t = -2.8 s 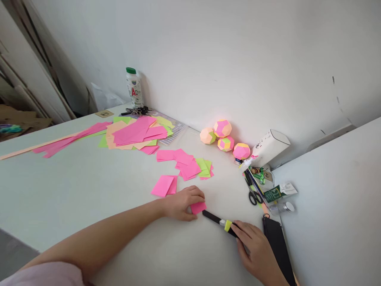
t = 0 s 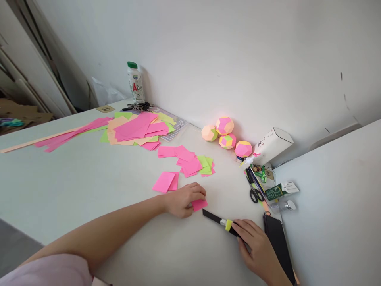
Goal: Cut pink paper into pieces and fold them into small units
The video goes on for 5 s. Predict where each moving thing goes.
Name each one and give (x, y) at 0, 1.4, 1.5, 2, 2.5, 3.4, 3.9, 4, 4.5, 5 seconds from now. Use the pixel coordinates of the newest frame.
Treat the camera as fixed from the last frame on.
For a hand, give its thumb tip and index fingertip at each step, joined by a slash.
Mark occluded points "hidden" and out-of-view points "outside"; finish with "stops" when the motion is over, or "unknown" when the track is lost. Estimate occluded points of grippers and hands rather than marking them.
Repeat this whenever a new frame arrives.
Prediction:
left hand: (189, 209)/(205, 205) (194, 212)/(204, 206) (195, 211)/(204, 206) (196, 210)/(205, 206) (196, 209)/(201, 207) (199, 201)/(197, 204) (200, 206)/(198, 211) (200, 206)/(197, 211) (200, 208)/(198, 209) (200, 209)/(196, 211)

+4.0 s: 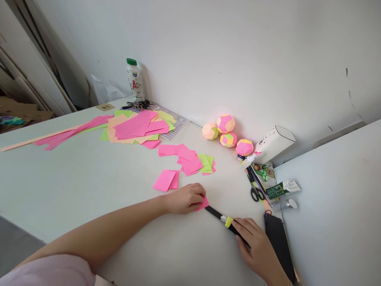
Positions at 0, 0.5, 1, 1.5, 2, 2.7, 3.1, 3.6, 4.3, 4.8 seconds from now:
black utility knife with yellow-green band: (229, 222) (226, 223) (225, 225) (227, 224) (227, 225) (226, 219) (225, 217) (223, 216) (219, 211) (218, 209)
left hand: (200, 204)/(198, 209) (201, 206)/(198, 208) (200, 208)/(197, 210) (201, 210)/(197, 211) (201, 212)/(196, 213) (203, 211)/(196, 212) (202, 211)/(194, 213) stops
right hand: (241, 234)/(229, 222) (240, 235)/(227, 223) (238, 238)/(226, 226) (240, 237)/(228, 225) (240, 237)/(228, 225) (236, 231)/(227, 218) (236, 230)/(226, 217) (234, 230)/(224, 217) (228, 224)/(219, 212) (226, 224)/(218, 209)

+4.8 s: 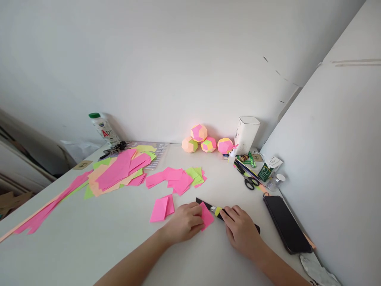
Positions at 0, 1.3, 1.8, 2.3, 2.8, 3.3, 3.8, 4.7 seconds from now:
black utility knife with yellow-green band: (218, 212) (225, 217) (232, 205) (230, 219) (229, 221) (229, 224) (229, 225) (228, 222)
folded pink paper: (206, 217) (203, 217) (204, 218) (199, 206) stops
left hand: (201, 220)/(195, 229) (177, 191)/(185, 185) (204, 236)/(210, 217) (197, 215)/(202, 204) (195, 210)/(198, 214) (195, 212)/(199, 214) (195, 214)/(199, 213) (197, 216)/(196, 216)
right hand: (229, 222)/(218, 212) (240, 225)/(226, 218) (245, 214)/(234, 206) (246, 226)/(231, 219) (245, 228)/(231, 222) (245, 231)/(230, 225) (243, 231)/(229, 225) (243, 229)/(229, 222)

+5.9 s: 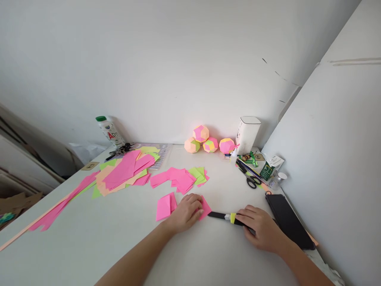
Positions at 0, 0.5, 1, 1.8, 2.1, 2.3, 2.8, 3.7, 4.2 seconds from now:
black utility knife with yellow-green band: (233, 218) (231, 222) (233, 221) (230, 218) (230, 216) (228, 215) (229, 213) (225, 209) (227, 215)
left hand: (201, 210)/(201, 214) (205, 219)/(204, 219) (206, 221)/(205, 218) (206, 221)/(205, 218) (205, 221)/(204, 218) (206, 221)/(204, 218) (207, 221)/(204, 219) (207, 221)/(204, 218) (208, 226)/(206, 216)
right hand: (247, 226)/(233, 219) (246, 229)/(232, 223) (247, 228)/(234, 222) (245, 225)/(231, 217) (244, 223)/(230, 215) (242, 222)/(229, 215) (240, 219)/(229, 212) (238, 217)/(227, 209) (240, 222)/(227, 215)

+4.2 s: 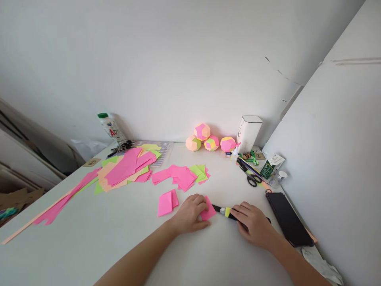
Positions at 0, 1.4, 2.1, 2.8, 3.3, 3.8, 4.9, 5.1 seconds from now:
black utility knife with yellow-green band: (227, 212) (229, 212) (233, 207) (234, 206) (234, 215) stops
folded pink paper: (208, 209) (207, 210) (208, 210) (204, 201) (205, 200) (205, 201) (205, 202) (206, 204)
left hand: (209, 223)/(206, 213) (194, 196)/(200, 194) (199, 208)/(206, 208) (201, 207)/(205, 205) (202, 203)/(205, 204) (204, 206)/(204, 205) (203, 205)/(204, 209) (203, 208)/(204, 212)
right hand: (241, 219)/(228, 212) (242, 220)/(229, 213) (244, 214)/(233, 207) (246, 212)/(235, 205) (249, 222)/(235, 215) stops

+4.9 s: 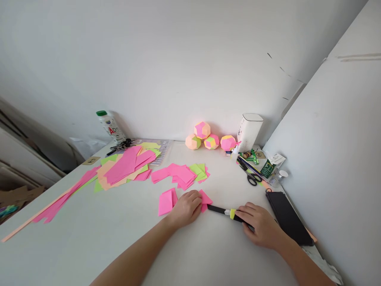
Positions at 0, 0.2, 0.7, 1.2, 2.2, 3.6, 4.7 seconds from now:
black utility knife with yellow-green band: (232, 214) (232, 214) (232, 215) (231, 216) (231, 214) (228, 208) (228, 202)
folded pink paper: (205, 201) (206, 203) (206, 204) (208, 206) stops
left hand: (202, 204)/(203, 208) (203, 207)/(203, 211) (205, 211)/(200, 212) (206, 213)/(202, 215) stops
right hand: (247, 221)/(233, 214) (246, 221)/(233, 215) (246, 222)/(232, 215) (245, 224)/(232, 216) (246, 221)/(232, 214) (240, 215)/(229, 208) (240, 210)/(229, 203)

